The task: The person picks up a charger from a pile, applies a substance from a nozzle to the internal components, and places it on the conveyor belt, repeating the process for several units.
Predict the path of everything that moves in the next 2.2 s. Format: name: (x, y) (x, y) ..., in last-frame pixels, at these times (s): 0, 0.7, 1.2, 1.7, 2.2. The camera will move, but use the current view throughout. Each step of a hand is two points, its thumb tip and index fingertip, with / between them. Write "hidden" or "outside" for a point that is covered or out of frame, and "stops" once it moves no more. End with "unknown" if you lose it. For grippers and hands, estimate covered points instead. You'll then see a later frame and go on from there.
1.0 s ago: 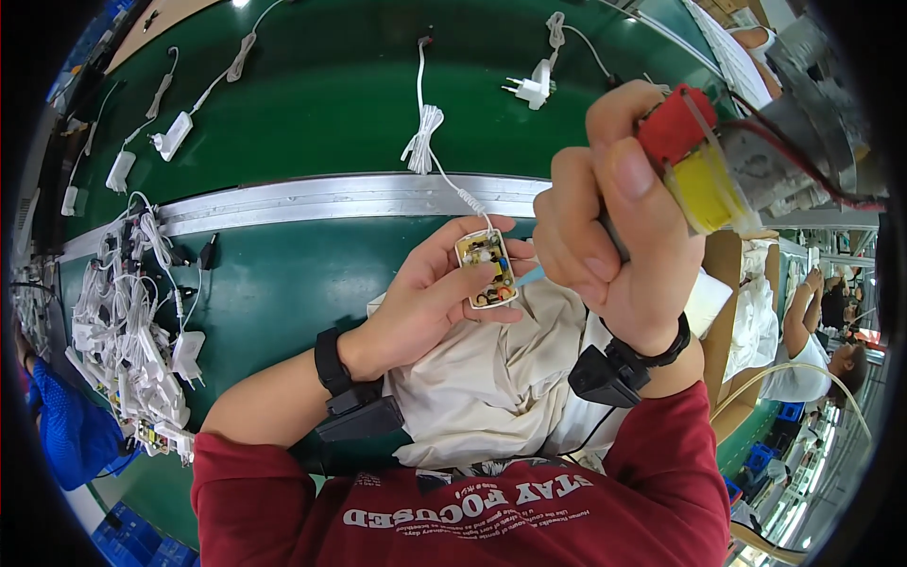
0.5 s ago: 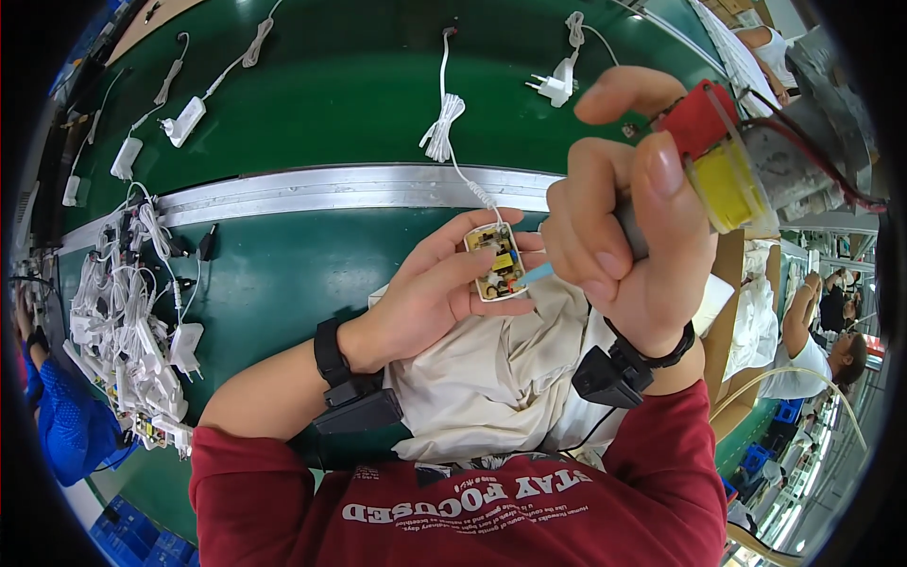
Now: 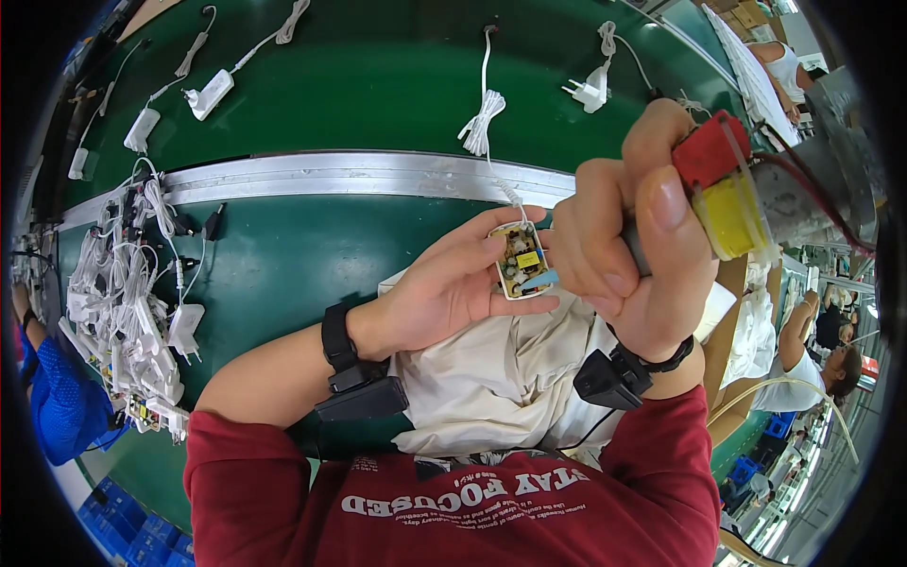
white charger with bundled cable: (522, 259) (510, 73) (517, 84) stops
white charger with bundled cable: (211, 94) (211, 94) (257, 69) (524, 304) (517, 297)
glue dispenser with red switch and blue nozzle: (730, 213) (723, 204) (716, 186) (739, 164) (739, 183)
left hand: (501, 231)/(544, 213) (509, 130)/(496, 93) (274, 91)/(262, 74) (523, 302)/(542, 256) (522, 312)/(542, 250)
right hand: (677, 165)/(631, 174) (668, 158)/(608, 136) (650, 134)/(608, 128) (675, 107)/(634, 107) (692, 123)/(651, 149)

